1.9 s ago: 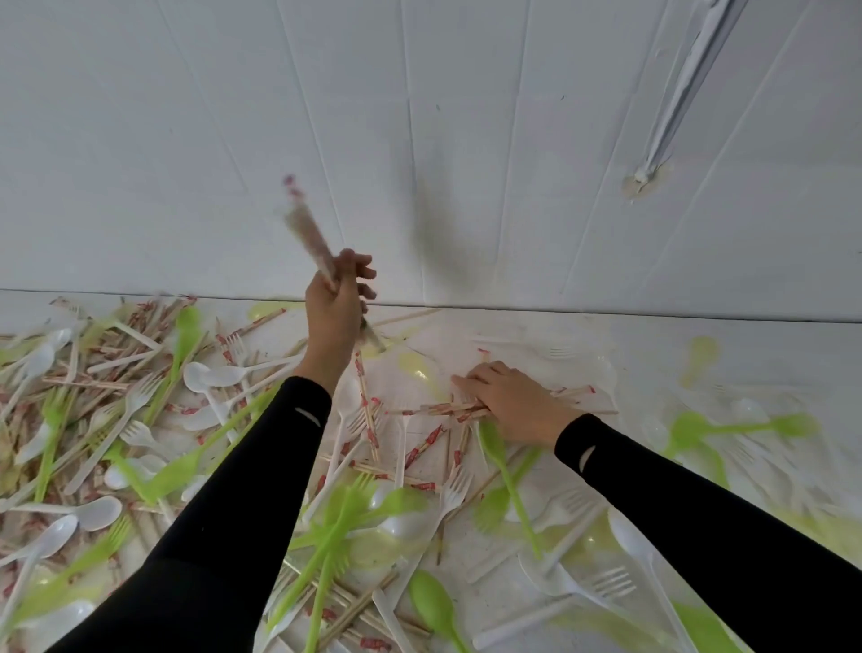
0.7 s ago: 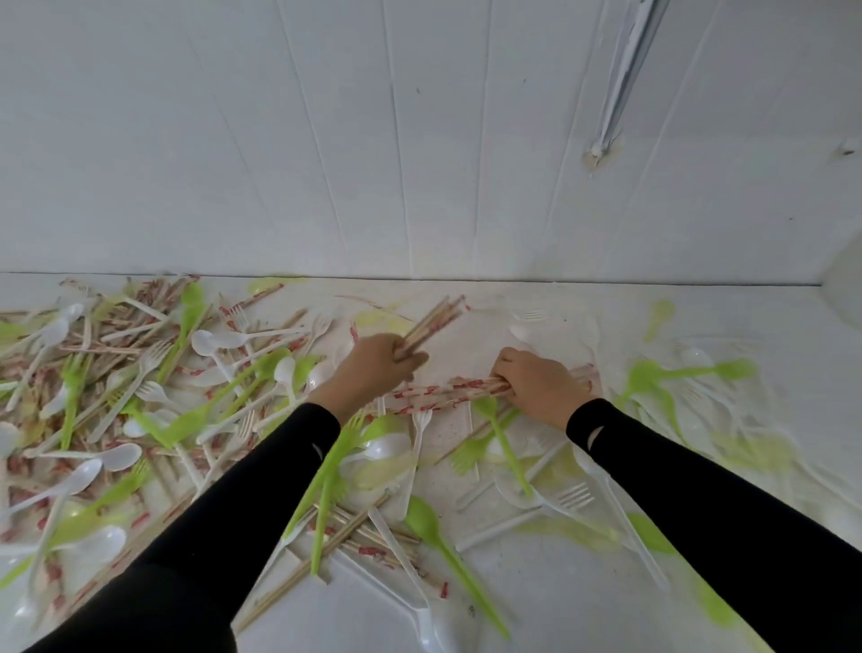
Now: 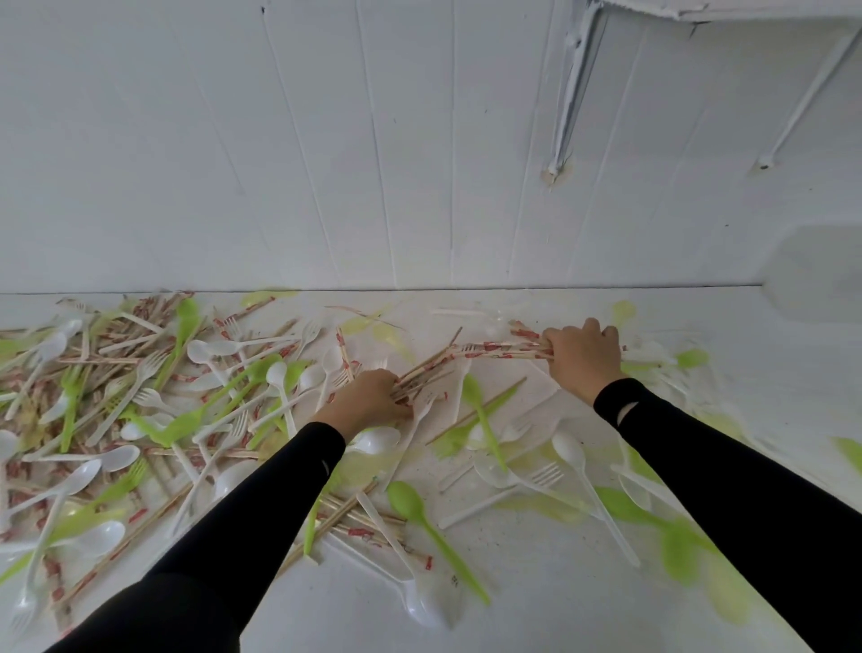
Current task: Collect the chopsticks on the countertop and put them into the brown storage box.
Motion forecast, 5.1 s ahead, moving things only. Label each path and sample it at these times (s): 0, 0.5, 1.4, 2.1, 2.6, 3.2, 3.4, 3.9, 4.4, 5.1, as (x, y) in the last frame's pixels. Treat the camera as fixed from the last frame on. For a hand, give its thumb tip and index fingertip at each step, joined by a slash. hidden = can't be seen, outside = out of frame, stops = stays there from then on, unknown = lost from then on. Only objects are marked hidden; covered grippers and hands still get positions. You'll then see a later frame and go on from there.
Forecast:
bundle of wrapped chopsticks: (401, 386) (385, 341) (325, 303) (371, 361) (314, 330) (395, 348) (477, 362) (737, 444) outside outside
bundle of wrapped chopsticks: (541, 350) (527, 345) (508, 399) (530, 414) (519, 377) (592, 396) (722, 439) outside outside outside
left hand: (412, 413)/(394, 408) (398, 346)/(379, 361) (334, 278)/(347, 289) (406, 365)/(403, 355) (335, 319)/(349, 307) (416, 332)/(427, 322) (497, 339)/(504, 347) (735, 404)/(756, 410) outside outside
right hand: (563, 345)/(550, 349) (531, 359)/(518, 348) (516, 394)/(505, 388) (527, 408)/(525, 415) (512, 379)/(507, 369) (569, 419)/(594, 421) (612, 411)/(653, 424) outside outside outside

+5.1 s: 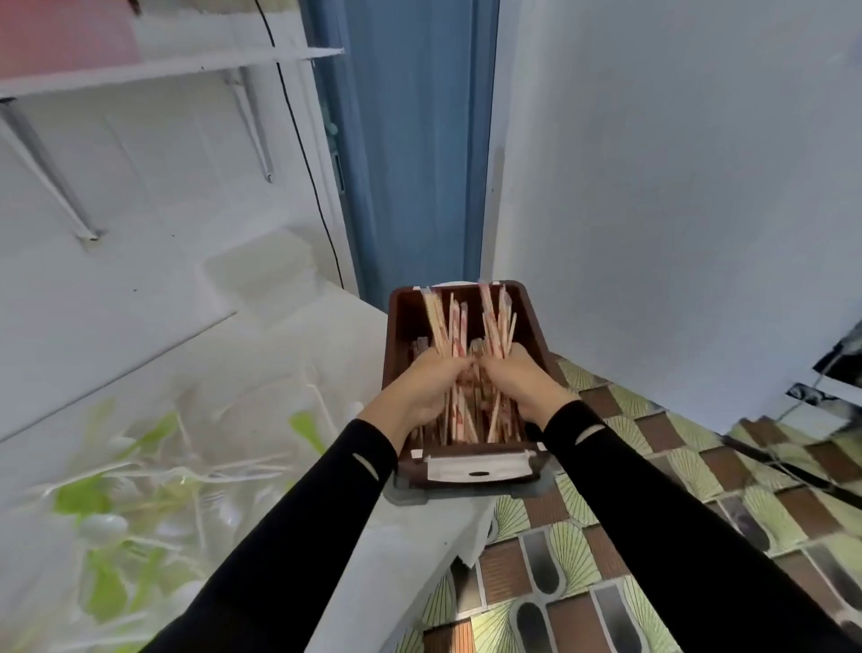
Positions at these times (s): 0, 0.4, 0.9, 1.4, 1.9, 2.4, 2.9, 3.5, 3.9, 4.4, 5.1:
bundle of wrapped chopsticks: (448, 364) (451, 379) (448, 369) (441, 368) (440, 370) (444, 389) hidden hidden hidden hidden hidden
bundle of wrapped chopsticks: (498, 361) (486, 379) (486, 369) (482, 366) (483, 369) (479, 394) hidden hidden hidden hidden hidden
left hand: (475, 372)/(487, 364) (467, 383)/(446, 361) (457, 392)/(447, 361) (440, 381)/(444, 369) (438, 396)/(444, 376) (322, 432)/(340, 426) outside unknown
right hand: (470, 354)/(469, 354) (477, 376)/(497, 347) (477, 397)/(477, 384) (465, 392)/(456, 374) (476, 395)/(459, 383) (368, 386)/(344, 387) outside outside outside outside outside

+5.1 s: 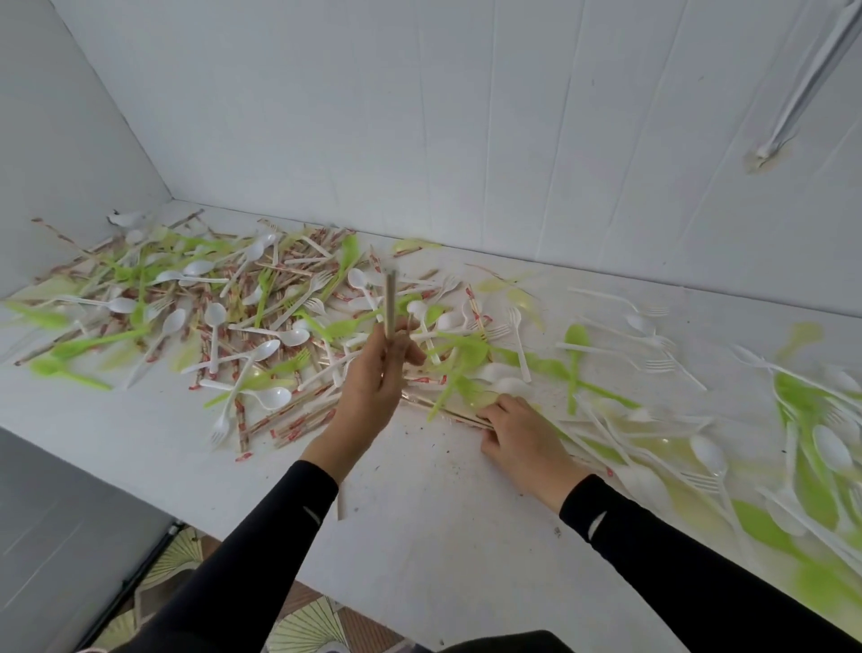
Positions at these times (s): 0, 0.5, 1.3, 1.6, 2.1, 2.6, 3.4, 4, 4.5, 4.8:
bundle of wrapped chopsticks: (391, 330) (365, 356) (340, 382) (330, 401) (308, 402) (315, 369) (418, 354) (437, 362) (397, 333) (410, 353)
bundle of wrapped chopsticks: (482, 423) (503, 431) (450, 328) (443, 366) (405, 381) (464, 341) (532, 335) (537, 355) (521, 317) (488, 320)
left hand: (402, 338)/(417, 328) (380, 378)/(392, 377) (349, 389)/(349, 410) (346, 420)/(325, 416) (308, 416)/(304, 415) (323, 373)/(300, 394) (435, 369)/(416, 375) (466, 377)/(443, 365) (393, 339)/(393, 337) (418, 358)/(408, 359)
right hand: (487, 425)/(478, 405) (501, 435)/(489, 414) (430, 335)/(428, 336) (415, 340)/(424, 376) (378, 391)/(399, 375) (448, 362)/(463, 364) (509, 348)/(519, 363) (494, 350)/(495, 372) (508, 318)/(504, 309) (475, 316)/(487, 322)

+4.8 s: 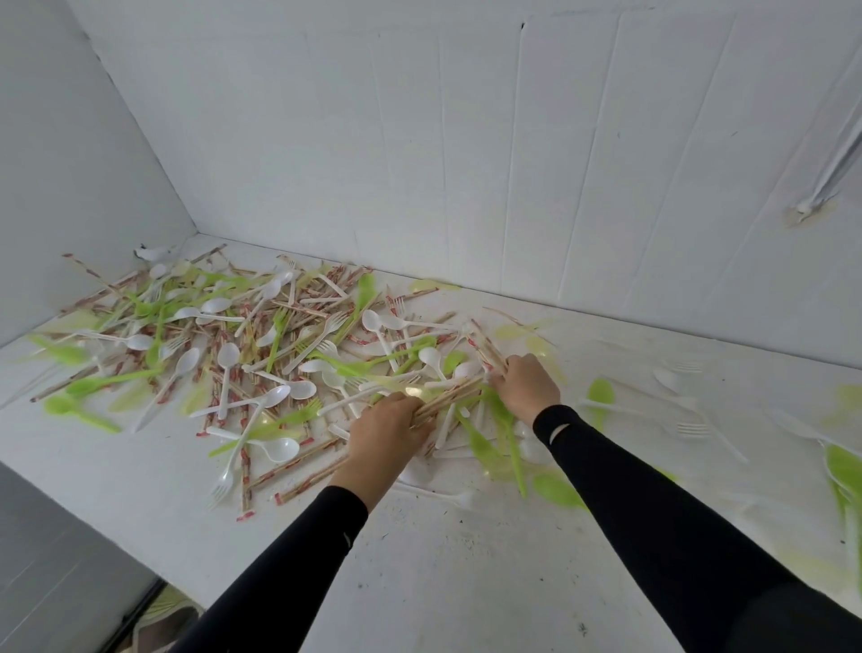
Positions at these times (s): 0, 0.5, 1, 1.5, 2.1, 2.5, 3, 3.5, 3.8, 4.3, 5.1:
bundle of wrapped chopsticks: (424, 408) (376, 396) (413, 413) (381, 399) (330, 456) (322, 406) (348, 403) (462, 408) (481, 420) (537, 464) outside
bundle of wrapped chopsticks: (506, 372) (547, 376) (497, 385) (476, 431) (485, 365) (549, 356) (532, 452) (550, 453) (596, 485) (674, 578) outside
left hand: (432, 414)/(422, 414) (383, 395)/(367, 413) (434, 416)/(409, 429) (388, 412)/(374, 415) (342, 459)/(330, 464) (354, 410)/(320, 412) (326, 417)/(385, 383) (477, 419)/(482, 425) (522, 431)/(501, 445) (568, 480)/(557, 494) outside
right hand: (493, 369)/(506, 375) (530, 385)/(542, 391) (473, 391)/(484, 391) (472, 432)/(430, 422) (488, 373)/(470, 355) (528, 313)/(512, 320) (504, 430)/(495, 457) (507, 432)/(520, 426) (567, 451)/(562, 471) (665, 531)/(647, 539) outside

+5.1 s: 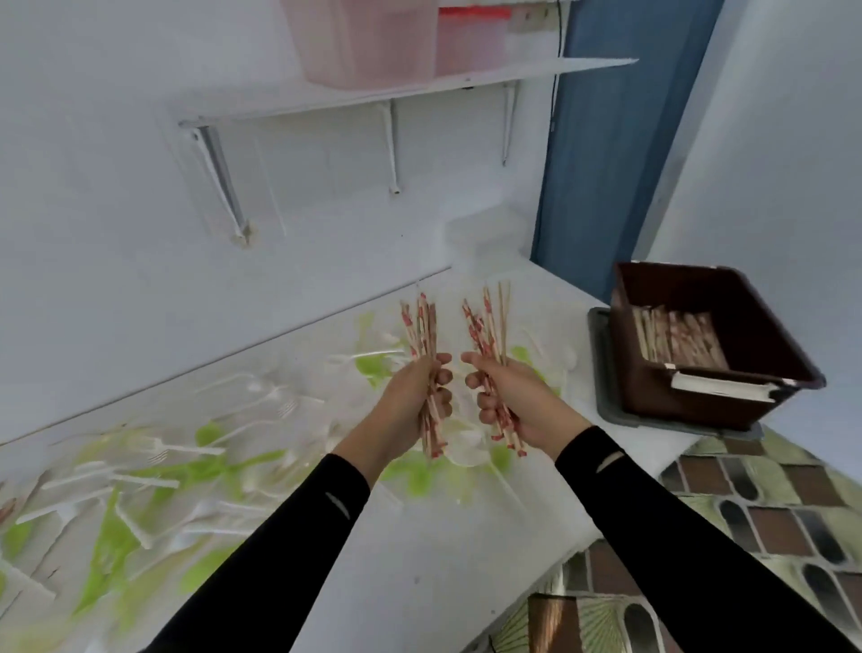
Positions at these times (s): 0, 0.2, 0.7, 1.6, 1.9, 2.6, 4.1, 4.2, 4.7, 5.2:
bundle of wrapped chopsticks: (427, 373) (506, 331) (662, 292) (641, 331) (647, 322) hidden hidden hidden hidden hidden
bundle of wrapped chopsticks: (494, 370) (565, 333) (724, 315) (684, 338) (689, 331) hidden hidden hidden hidden hidden
left hand: (435, 368)/(449, 364) (517, 310)/(527, 316) (669, 278)/(685, 292) (646, 354)/(643, 335) (671, 337)/(676, 319) (168, 540)/(195, 525) outside outside outside outside
right hand: (467, 360)/(460, 363) (537, 316)/(526, 320) (706, 303)/(686, 309) (671, 357)/(673, 360) (677, 326)/(676, 328) (266, 505)/(250, 520) outside outside outside outside

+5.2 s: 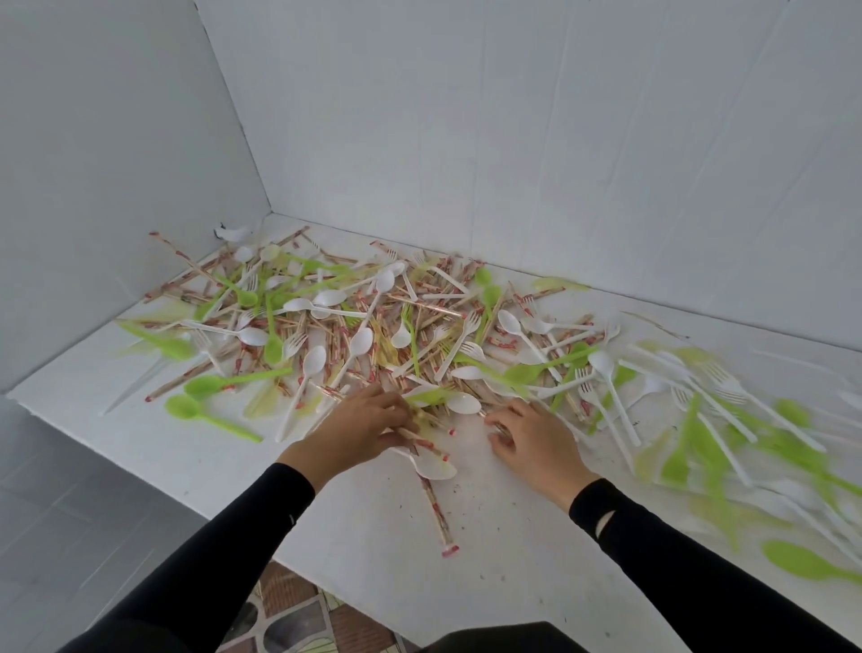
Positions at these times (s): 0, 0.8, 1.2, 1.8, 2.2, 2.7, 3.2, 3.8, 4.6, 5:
bundle of wrapped chopsticks: (391, 424) (520, 321) (514, 315) (557, 324) (543, 305) (536, 309) (543, 326) (505, 312) (474, 374) (418, 287)
small bunch of wrapped chopsticks: hidden hidden hidden (596, 369) (596, 369) (599, 363) (614, 361) (605, 362) (561, 363) (588, 388)
left hand: (409, 441)/(413, 432) (526, 327)/(524, 343) (524, 322)/(502, 336) (567, 325)/(543, 330) (554, 322)/(529, 304) (545, 310)/(548, 317) (555, 338)/(539, 336) (528, 313)/(529, 323) (514, 345)/(514, 360) (434, 284)/(444, 280)
right hand: (490, 430)/(485, 415) (620, 313)/(597, 316) (564, 367)/(555, 342) (608, 386)/(616, 394) (621, 386)/(628, 389) (584, 336)/(603, 364) (593, 348)/(600, 366) (585, 351)/(590, 357) (536, 359)/(551, 364) (548, 348)/(555, 371)

